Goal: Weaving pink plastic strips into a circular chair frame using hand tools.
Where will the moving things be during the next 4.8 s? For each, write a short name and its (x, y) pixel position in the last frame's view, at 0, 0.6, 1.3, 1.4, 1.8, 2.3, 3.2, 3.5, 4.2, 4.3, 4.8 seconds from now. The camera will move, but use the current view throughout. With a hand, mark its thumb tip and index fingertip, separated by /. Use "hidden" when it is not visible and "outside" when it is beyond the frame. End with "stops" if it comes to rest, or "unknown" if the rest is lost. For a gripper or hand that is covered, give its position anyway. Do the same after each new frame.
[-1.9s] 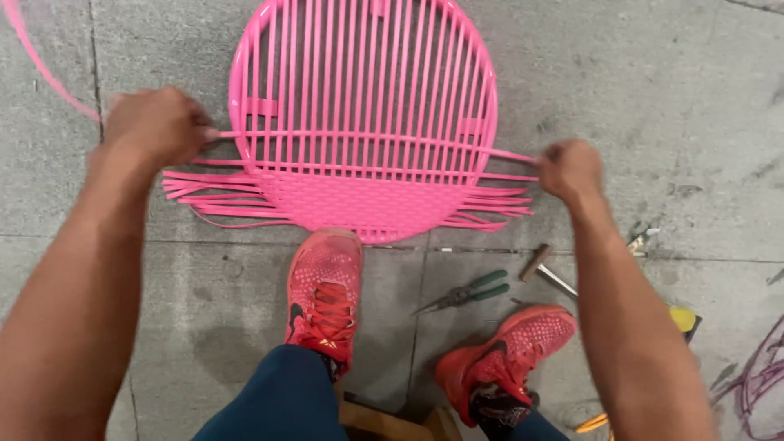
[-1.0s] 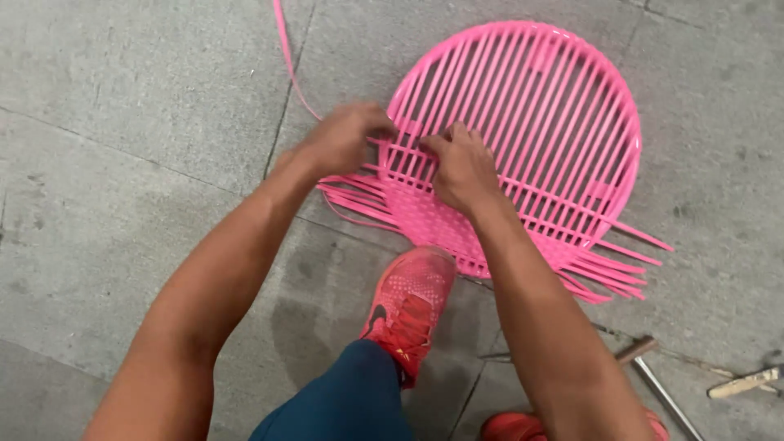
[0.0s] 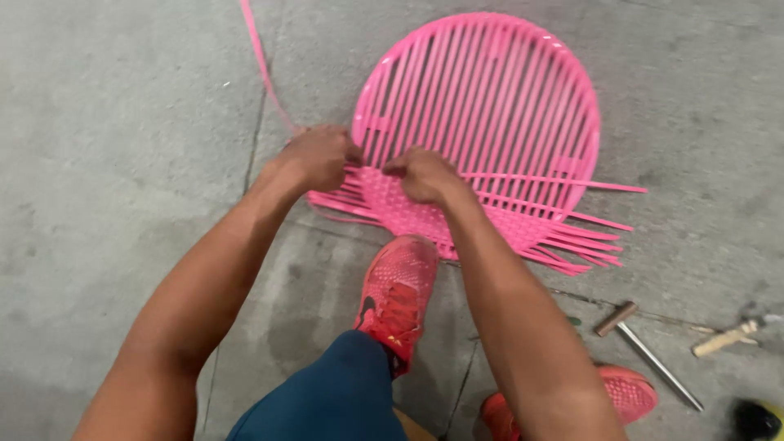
long pink plastic strip: (352, 169) (336, 159) (349, 162) (349, 156) (355, 156) (353, 156) (368, 150) (369, 149) (321, 119) (321, 119) (288, 138)
green-handled snips: (534, 314) (534, 314) (534, 314) (534, 314) (534, 314) (534, 314) (534, 314) (534, 314) (534, 314) (534, 314) (510, 318)
left hand: (337, 169)/(359, 165) (398, 179)/(434, 168) (414, 183)/(425, 178) (438, 186)/(452, 178) (450, 197)/(482, 179) (456, 189)/(475, 183) (513, 241)/(535, 188) (512, 233)/(535, 187) (502, 242)/(524, 208) (484, 260)/(510, 230) (317, 167)/(329, 151)
right hand: (416, 188)/(383, 171) (481, 176)/(464, 168) (481, 188)/(456, 185) (479, 190)/(453, 186) (531, 184)/(511, 171) (526, 191)/(505, 186) (565, 193)/(547, 189) (559, 193)/(542, 192) (554, 241)/(550, 230) (550, 295)/(544, 278) (513, 336)/(513, 307)

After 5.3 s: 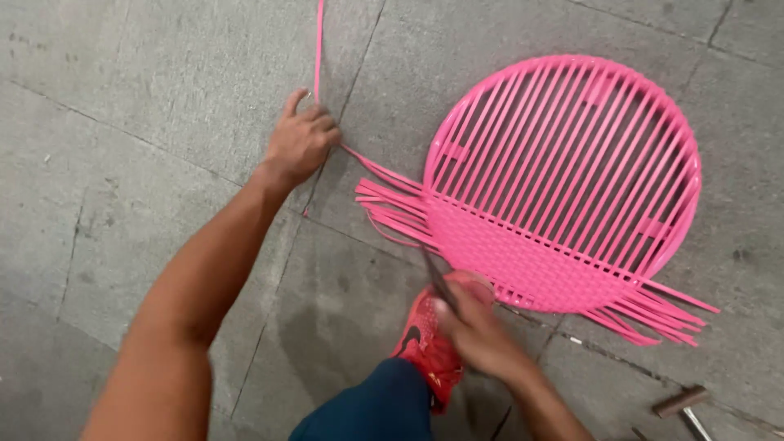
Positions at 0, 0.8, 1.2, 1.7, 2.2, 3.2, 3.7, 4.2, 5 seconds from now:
long pink plastic strip: (318, 113) (268, 152) (249, 147) (489, 256) (484, 208) (524, 165) (259, 225) (344, 366) (250, 149)
green-handled snips: (442, 288) (437, 274) (550, 398) (547, 387) (557, 362) (551, 399) stops
left hand: (330, 143)/(334, 141) (282, 191)/(293, 191) (244, 162)/(246, 167) (509, 370)/(535, 362) (534, 343)/(538, 322) (520, 313)/(537, 297) (251, 258)/(272, 243) unknown
right hand: (438, 311)/(434, 291) (438, 296)/(436, 277) (553, 410)/(567, 377) (545, 393)/(546, 360) (561, 394)/(547, 353) (619, 329)/(607, 319) outside outside/(777, 428) (472, 236)/(475, 235)

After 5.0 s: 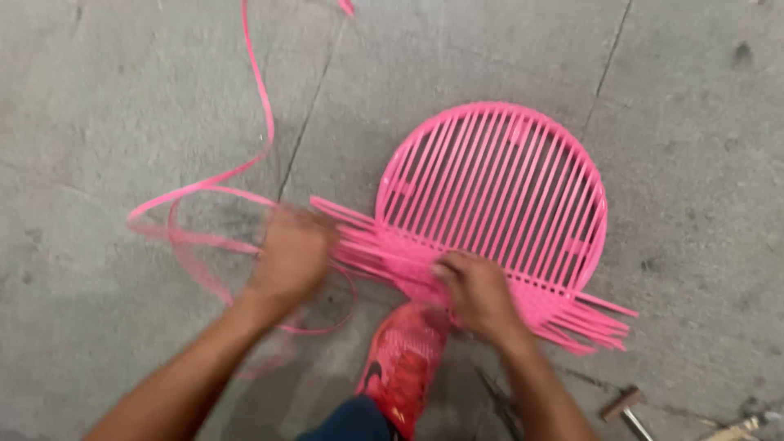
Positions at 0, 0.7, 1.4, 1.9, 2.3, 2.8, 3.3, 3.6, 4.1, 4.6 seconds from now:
long pink plastic strip: (233, 192) (358, 190) (352, 183) (346, 184) (368, 190) (362, 177) (369, 179) (377, 181) stops
left hand: (344, 247)/(339, 244) (347, 187)/(347, 185) (342, 189)/(341, 187) (333, 187)/(332, 184) (359, 187)/(359, 181) (355, 172)/(349, 166) (364, 176)/(355, 170) (366, 171)/(361, 165) (365, 173)/(367, 167) (367, 181)/(367, 175)
right hand: (438, 267)/(440, 266) (415, 183)/(425, 190) (452, 191)/(466, 197) (481, 194)/(495, 203) (511, 199)/(525, 205) (518, 222)/(539, 216) (533, 237)/(572, 220) (551, 239)/(596, 224) (579, 246)/(622, 231) (603, 255)/(608, 255)

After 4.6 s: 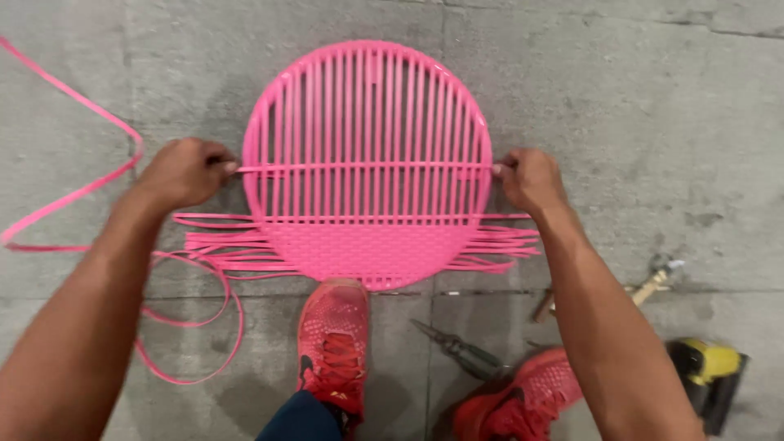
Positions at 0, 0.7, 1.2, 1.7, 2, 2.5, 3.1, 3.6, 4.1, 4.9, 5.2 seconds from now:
long pink plastic strip: (240, 169) (251, 164) (269, 199) (273, 208) (236, 205) (245, 197) (224, 191) (237, 189) (116, 238) (105, 255) (100, 274)
green-handled snips: (461, 349) (461, 349) (461, 349) (461, 349) (461, 349) (461, 349) (461, 349) (461, 349) (461, 349) (245, 298) (198, 286)
left hand: (231, 173)/(231, 165) (237, 163)/(254, 146) (250, 197)/(275, 192) (261, 204)/(276, 202) (299, 209)/(327, 183) (317, 199)/(340, 190) (365, 196)/(381, 185) (379, 192)/(409, 180) (327, 226)/(346, 200) (140, 239)/(141, 243) (136, 258)/(138, 259)
right hand: (499, 169)/(505, 167) (342, 169)/(324, 157) (329, 195)/(307, 188) (332, 203)/(303, 200) (356, 192)/(330, 190) (390, 189)/(368, 184) (443, 163)/(416, 151) (458, 179)/(436, 175) (455, 238)/(454, 221) (249, 312)/(247, 304) (180, 278)/(194, 297)

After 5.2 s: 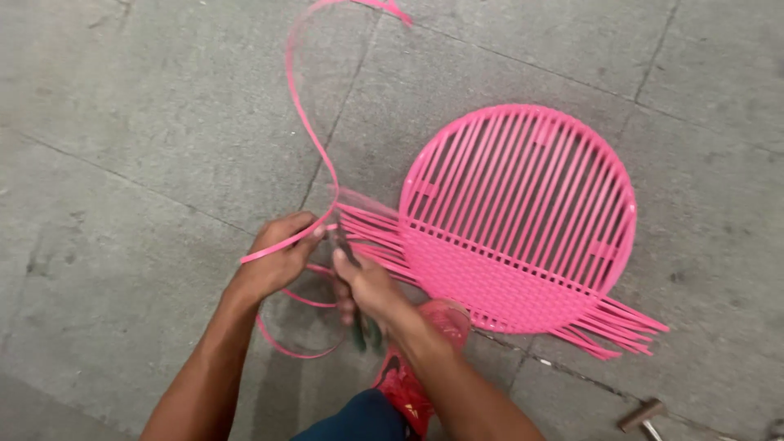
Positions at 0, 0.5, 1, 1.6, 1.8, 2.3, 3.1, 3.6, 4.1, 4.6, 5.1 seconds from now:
long pink plastic strip: (300, 235) (361, 300) (249, 229) (309, 199) (314, 230) (318, 194) (309, 156) (303, 151) (299, 150) (306, 145) (302, 137)
green-handled snips: (352, 272) (513, 398) (531, 391) stops
left hand: (324, 233)/(321, 234) (404, 324)/(410, 304) (309, 292)/(327, 273) (393, 247)/(396, 229) (391, 200)/(388, 200) (400, 196)/(388, 199) (379, 171)/(377, 167) (351, 161)/(352, 159) (349, 165)/(361, 164) (352, 166)/(360, 169) (347, 159)/(355, 161)
right hand: (341, 260)/(341, 280) (502, 412)/(513, 376) (669, 335)/(681, 322) (436, 250)/(441, 261) (420, 202)/(428, 197) (410, 201)/(433, 199) (458, 205)/(493, 189) (480, 210)/(517, 194) (481, 210)/(518, 193) (516, 222)/(557, 204) (504, 219)/(544, 204)

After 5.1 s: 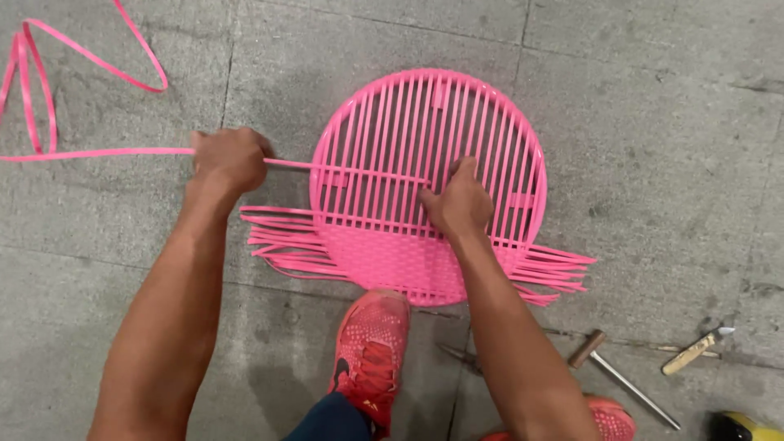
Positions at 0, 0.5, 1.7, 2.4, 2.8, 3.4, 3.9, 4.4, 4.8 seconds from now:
long pink plastic strip: (186, 151) (196, 155) (291, 170) (296, 168) (257, 164) (236, 215) (229, 219) (229, 219) (237, 216)
left hand: (248, 164)/(259, 164) (264, 160)/(275, 157) (278, 168)/(280, 168) (290, 167)/(292, 164) (318, 175)/(335, 167) (307, 208)/(324, 208) (360, 219)/(386, 204) (369, 226)/(386, 223) (425, 228)/(451, 213)
right hand: (424, 192)/(459, 169) (462, 199)/(499, 174) (542, 206)/(553, 187) (549, 179)/(541, 167) (377, 187)/(361, 172) (379, 212)/(354, 211) (428, 200)/(415, 191) (429, 229)/(408, 224) (514, 207)/(490, 191)

